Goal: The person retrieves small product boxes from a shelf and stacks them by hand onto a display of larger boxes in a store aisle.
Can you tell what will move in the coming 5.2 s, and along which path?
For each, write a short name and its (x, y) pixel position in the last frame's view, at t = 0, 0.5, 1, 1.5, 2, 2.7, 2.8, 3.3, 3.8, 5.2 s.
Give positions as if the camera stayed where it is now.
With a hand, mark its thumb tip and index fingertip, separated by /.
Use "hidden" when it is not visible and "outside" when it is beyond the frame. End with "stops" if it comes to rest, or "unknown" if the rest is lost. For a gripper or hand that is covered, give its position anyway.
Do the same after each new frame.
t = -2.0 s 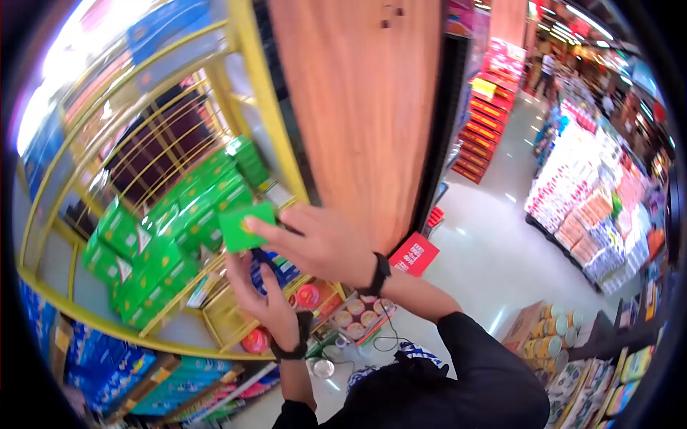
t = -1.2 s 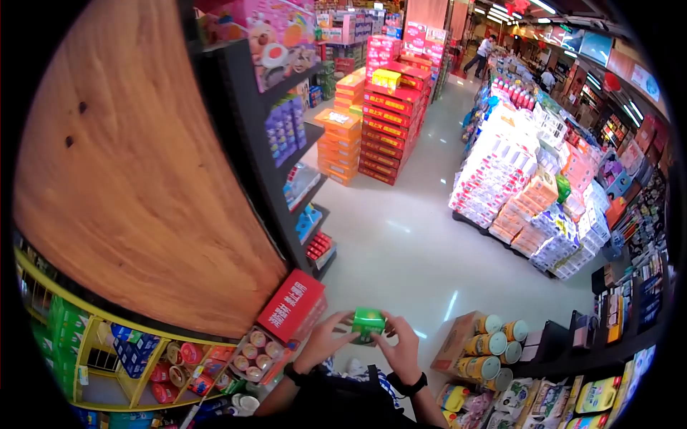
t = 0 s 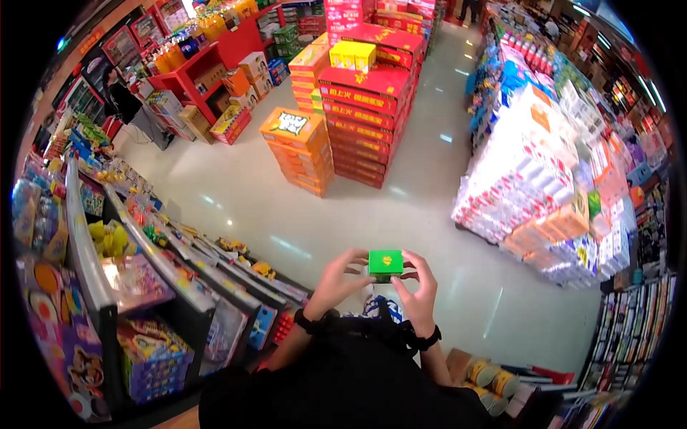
small green product box: (385, 264) (392, 143) (390, 84) (389, 68) (387, 55) (382, 50) (382, 50) (381, 45) (382, 46) hidden
left hand: (374, 278)/(370, 253) (397, 165)/(387, 151) (392, 106)/(390, 98) (391, 86)/(389, 81) (401, 69)/(385, 66) (396, 66)/(379, 61) (396, 66)/(379, 62) (396, 64)/(379, 62) (406, 61)/(391, 58) (423, 312)/(414, 315)
right hand: (396, 277)/(406, 251) (385, 161)/(400, 143) (391, 94)/(398, 82) (393, 73)/(394, 63) (393, 59)/(392, 53) (392, 55)/(386, 50) (391, 55)/(386, 50) (390, 54)/(383, 48) (398, 61)/(390, 54) (387, 291)/(384, 295)

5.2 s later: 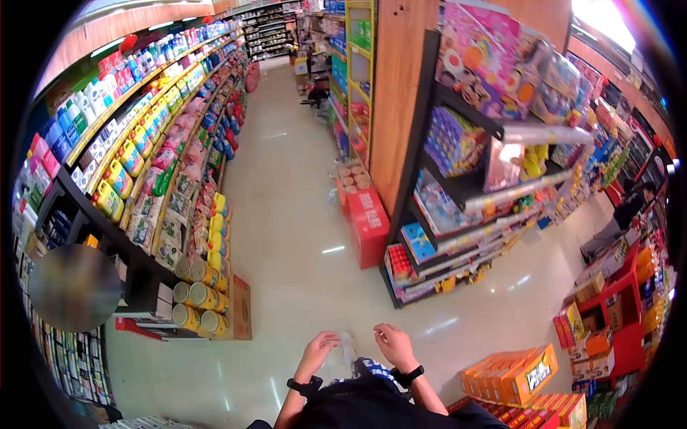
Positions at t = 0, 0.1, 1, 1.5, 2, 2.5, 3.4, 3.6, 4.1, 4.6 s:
small green product box: hidden hidden hidden (361, 41) (361, 41) (361, 41) (347, 46) (340, 70) (301, 138) (296, 198)
left hand: (332, 342)/(336, 335) (323, 320)/(328, 313) (278, 173)/(282, 171) (297, 128)/(301, 128) (323, 78)/(328, 77) (346, 41)/(348, 35) (339, 49)/(340, 40) (333, 69)/(337, 63) (300, 133)/(308, 133) (301, 190)/(305, 199)
right hand: (377, 334)/(375, 330) (367, 308)/(365, 305) (300, 152)/(301, 153) (325, 116)/(327, 115) (344, 77)/(346, 76) (354, 43)/(359, 37) (343, 50)/(345, 42) (333, 75)/(339, 68) (292, 139)/(299, 135) (290, 198)/(293, 201)

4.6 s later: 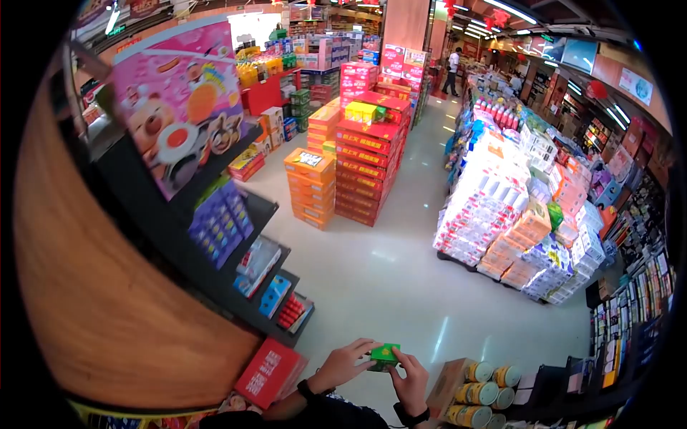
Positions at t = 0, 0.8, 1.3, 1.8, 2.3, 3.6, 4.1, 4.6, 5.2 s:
small green product box: (384, 356) (419, 221) (423, 188) (414, 152) (398, 133) (376, 119) stops
left hand: (373, 363)/(380, 342) (414, 222)/(414, 207) (417, 191)/(412, 198) (410, 153)/(407, 161) (396, 134)/(396, 141) (378, 123)/(374, 126) (384, 123)/(378, 124) (387, 142)/(386, 147) (401, 211)/(398, 219)
right hand: (388, 367)/(394, 348) (423, 229)/(429, 215) (427, 190)/(433, 180) (417, 154)/(420, 146) (401, 131)/(403, 124) (386, 119)/(383, 111) (388, 121)/(384, 112) (392, 143)/(389, 143) (398, 190)/(396, 193)

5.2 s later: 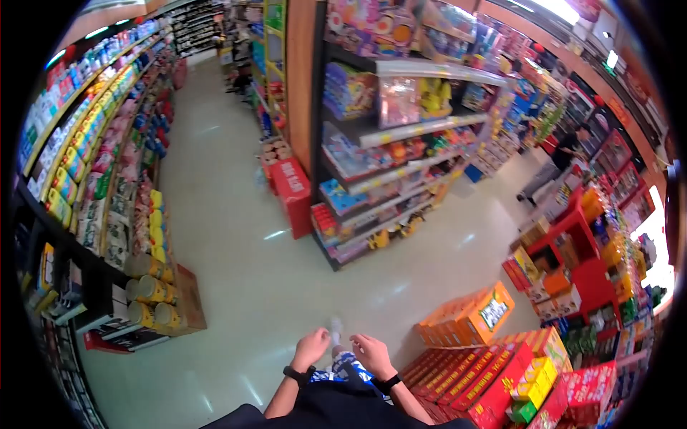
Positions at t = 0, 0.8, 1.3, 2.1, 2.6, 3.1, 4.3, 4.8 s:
small green product box: hidden hidden hidden (273, 22) (273, 22) (273, 21) (238, 125) (213, 178)
left hand: (330, 337)/(326, 333) (240, 242)/(241, 241) (195, 147)/(200, 147) (239, 87)/(241, 88) (258, 43)/(260, 43) (268, 30)/(269, 24) (230, 128)/(245, 128) (213, 172)/(222, 181)
right hand: (355, 345)/(351, 340) (257, 219)/(256, 218) (206, 169)/(208, 168) (216, 109)/(220, 115) (262, 47)/(263, 46) (269, 23)/(273, 18) (227, 115)/(233, 115) (206, 169)/(207, 174)

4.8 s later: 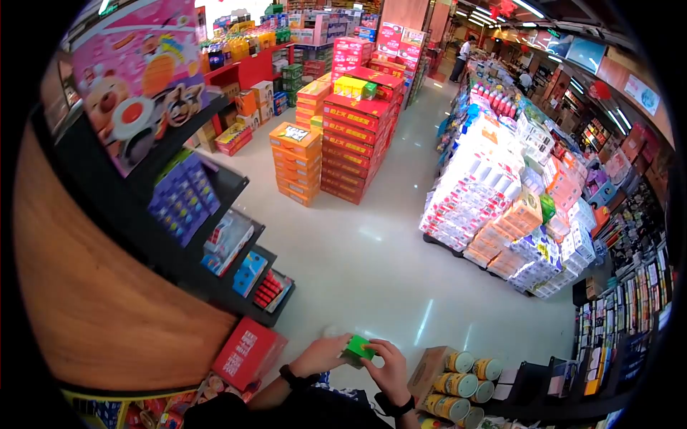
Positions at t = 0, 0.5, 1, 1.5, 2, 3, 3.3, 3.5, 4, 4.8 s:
small green product box: (360, 349) (385, 232) (370, 161) (370, 123) (367, 91) (374, 74) (371, 78) (371, 77) (371, 72) (369, 69)
left hand: (352, 357)/(351, 337) (377, 252)/(377, 237) (358, 190)/(355, 179) (366, 150)/(359, 156) (364, 114)/(362, 118) (368, 103)/(364, 102) (369, 112)/(366, 114) (371, 110)/(368, 111) stops
right hand: (362, 360)/(368, 347) (386, 253)/(390, 240) (370, 178)/(371, 170) (371, 139)/(371, 134) (369, 107)/(370, 102) (377, 90)/(373, 85) (370, 93)/(370, 87) stops

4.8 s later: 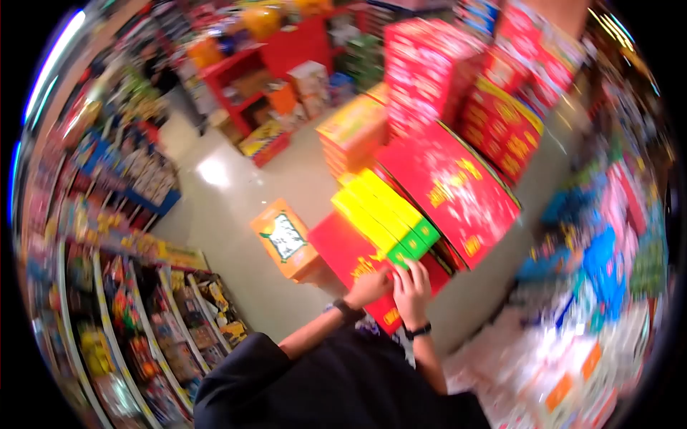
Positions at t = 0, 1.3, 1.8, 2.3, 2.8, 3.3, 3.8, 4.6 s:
small green product box: (399, 255) (381, 293) stops
left hand: (391, 282)/(387, 275) outside outside outside outside outside unknown
right hand: (398, 273)/(399, 267) outside outside outside outside outside unknown

